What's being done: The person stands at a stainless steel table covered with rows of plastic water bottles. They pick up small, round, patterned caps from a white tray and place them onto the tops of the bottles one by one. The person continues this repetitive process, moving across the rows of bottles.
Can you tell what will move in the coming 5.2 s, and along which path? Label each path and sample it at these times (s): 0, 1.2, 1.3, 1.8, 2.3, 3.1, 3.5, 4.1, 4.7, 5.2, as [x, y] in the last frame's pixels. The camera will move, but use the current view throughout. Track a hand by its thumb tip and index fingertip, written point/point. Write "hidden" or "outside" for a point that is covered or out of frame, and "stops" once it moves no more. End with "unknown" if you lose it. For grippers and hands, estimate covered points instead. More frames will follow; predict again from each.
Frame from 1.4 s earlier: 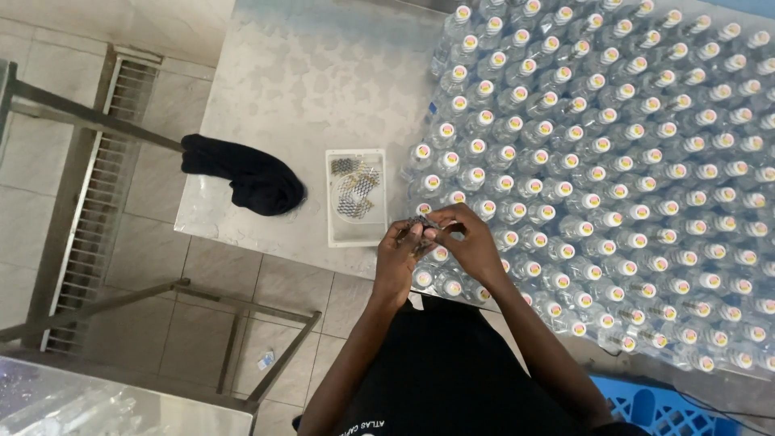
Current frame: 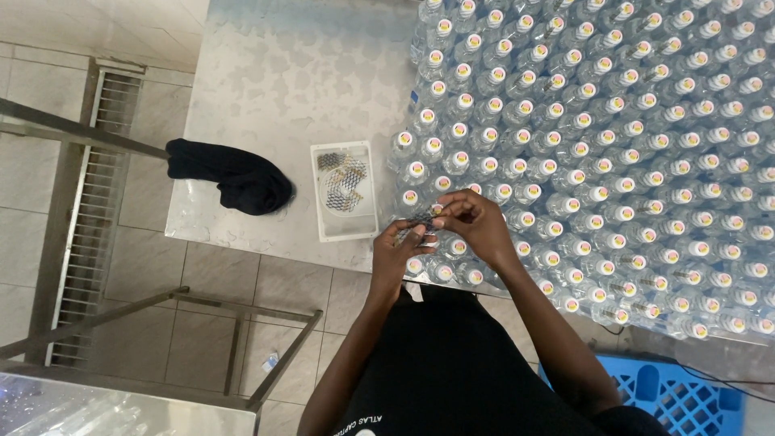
bunch of patterned cap seals: [419, 228] [382, 229] [383, 228] [384, 225] [388, 222] [403, 215] [418, 217] [405, 219] stops
clear patterned cap seal: hidden hidden hidden hidden hidden hidden hidden [448, 181] [464, 158] [464, 156]
left hand: [420, 228]/[422, 225] [378, 236]/[379, 234] [378, 234]/[380, 233] [379, 230]/[381, 229] [381, 227]/[385, 226] [399, 218]/[400, 218] [413, 225]/[413, 225] [398, 222]/[400, 222] stops
right hand: [435, 223]/[441, 200] [437, 132]/[427, 120] [438, 132]/[428, 119] [440, 137]/[430, 129] [438, 151]/[429, 143] [424, 204]/[426, 187] [427, 222]/[430, 200] [460, 185]/[455, 170] [467, 156]/[463, 149] [463, 167]/[464, 148]

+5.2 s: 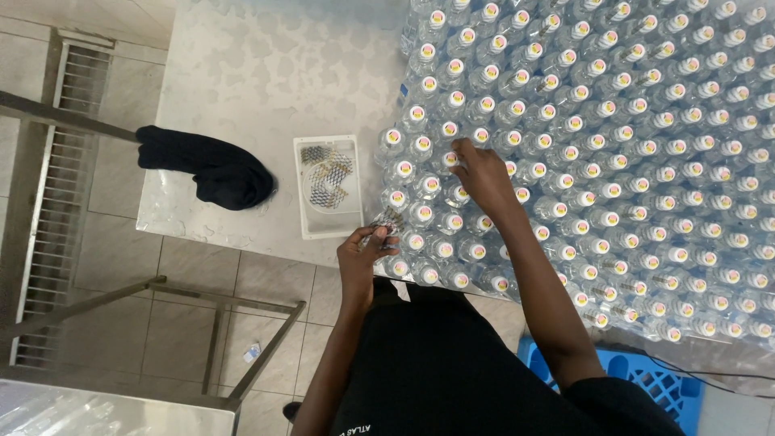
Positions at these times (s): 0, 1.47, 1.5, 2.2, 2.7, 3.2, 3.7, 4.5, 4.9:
bunch of patterned cap seals: [386, 224] [381, 230] [381, 230] [399, 229] [412, 236] [400, 230] [404, 227] [410, 229] [419, 224]
clear patterned cap seal: hidden hidden hidden hidden [467, 207] [488, 160] [489, 162] [481, 167] hidden
left hand: [383, 228]/[386, 229] [375, 236]/[377, 236] [375, 236]/[377, 236] [394, 236]/[394, 235] [412, 237]/[412, 237] [397, 235]/[397, 236] [402, 230]/[404, 232] [405, 229]/[405, 231] [417, 226]/[419, 229]
right hand: [452, 169]/[453, 150] [454, 138]/[441, 112] [454, 139]/[440, 112] [408, 236]/[414, 212] [465, 214]/[473, 196] [490, 159]/[486, 149] [499, 158]/[489, 148] [476, 175]/[475, 155] [457, 204]/[459, 185]

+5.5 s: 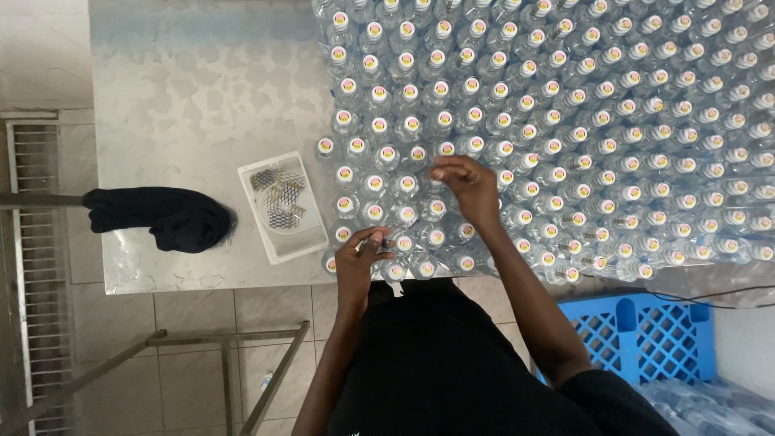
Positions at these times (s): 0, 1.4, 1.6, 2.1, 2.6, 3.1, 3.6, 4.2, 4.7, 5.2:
bunch of patterned cap seals: [381, 234] [385, 228] [393, 226] [410, 226] [386, 235] [383, 233] [389, 238] [397, 256] [406, 256] [432, 255]
clear patterned cap seal: hidden hidden hidden hidden hidden hidden hidden [477, 212] [515, 148] [517, 147]
left hand: [377, 235]/[384, 228] [377, 233]/[373, 209] [384, 229]/[379, 211] [405, 227]/[399, 216] [390, 231]/[384, 223] [387, 230]/[383, 223] [397, 232]/[391, 224] [410, 251]/[401, 242] [412, 252]/[406, 246] [438, 246]/[430, 240]
right hand: [434, 173]/[436, 157] [448, 160]/[439, 134] [417, 210]/[415, 188] [426, 221]/[429, 200] [482, 131]/[476, 124] [479, 151]/[486, 137] [457, 177]/[467, 157] [482, 219]/[487, 201] [513, 147]/[511, 139] [511, 155]/[514, 137]

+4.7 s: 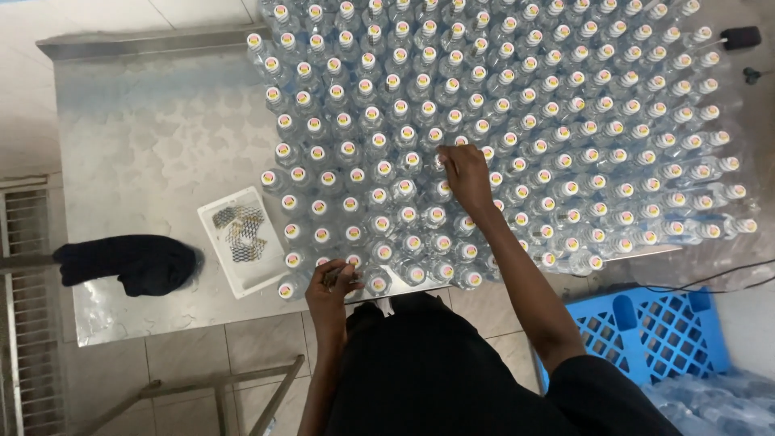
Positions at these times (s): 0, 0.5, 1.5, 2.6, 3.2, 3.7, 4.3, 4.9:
bunch of patterned cap seals: [344, 271] [369, 268] [418, 234] [388, 246] [386, 248] [391, 248] [393, 254] [415, 240]
left hand: [348, 267]/[344, 262] [373, 259]/[367, 253] [421, 231]/[413, 227] [390, 241]/[388, 234] [390, 243]/[389, 236] [394, 244]/[396, 236] [392, 252]/[394, 241] [413, 238]/[408, 226]
right hand: [441, 157]/[438, 150] [442, 165]/[441, 148] [429, 235]/[429, 210] [502, 141]/[497, 131] [488, 154]/[494, 136] [493, 160]/[485, 143] [491, 163]/[480, 145] [448, 218]/[446, 200]

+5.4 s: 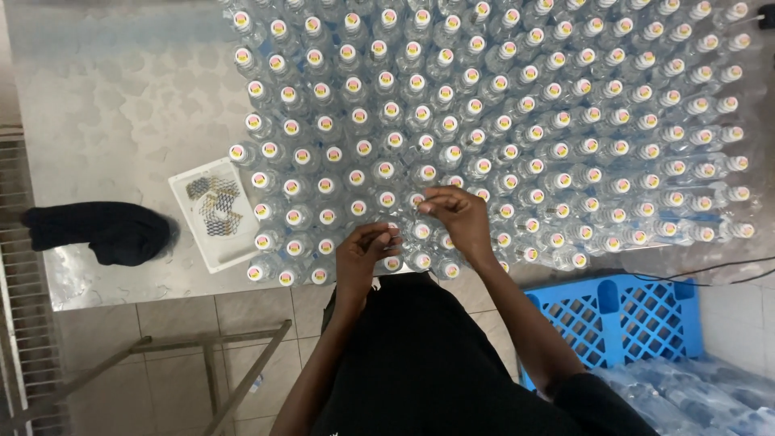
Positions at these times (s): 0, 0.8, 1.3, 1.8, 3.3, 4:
bunch of patterned cap seals: [386, 239] [370, 243] [369, 243] [369, 240] hidden hidden
clear patterned cap seal: [420, 202] [456, 154] [456, 151] [457, 150] hidden hidden
left hand: [387, 234]/[387, 225] [369, 236]/[369, 228] [368, 236]/[369, 228] [367, 233]/[369, 226] [393, 238]/[396, 225] [389, 242]/[392, 231]
right hand: [422, 207]/[425, 189] [455, 159]/[456, 157] [451, 159]/[453, 143] [454, 162]/[449, 145] [493, 155]/[488, 144] [485, 176]/[488, 157]

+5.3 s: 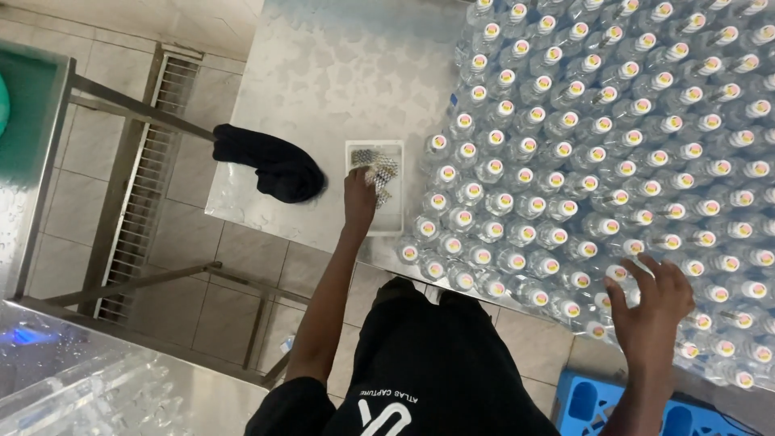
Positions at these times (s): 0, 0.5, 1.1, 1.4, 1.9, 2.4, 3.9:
white plastic tray: [375, 188] [375, 188] [371, 186] [371, 187] [356, 183] [366, 183] [365, 184]
stack of patterned cap seals: [362, 156] [366, 154] [357, 166] [351, 173] [341, 187] [328, 198] [351, 201]
left hand: [370, 183]/[370, 167] [370, 168]/[366, 155] [359, 157]/[361, 155] [354, 165]/[360, 159] [337, 188]/[339, 174] [301, 192]/[331, 188] [348, 201]/[349, 198]
right hand: [606, 283]/[622, 265] [561, 322]/[576, 305] [566, 311]/[578, 293] [565, 300]/[574, 280] [381, 182]/[376, 171] [385, 171]/[374, 157] [377, 163]/[376, 157]

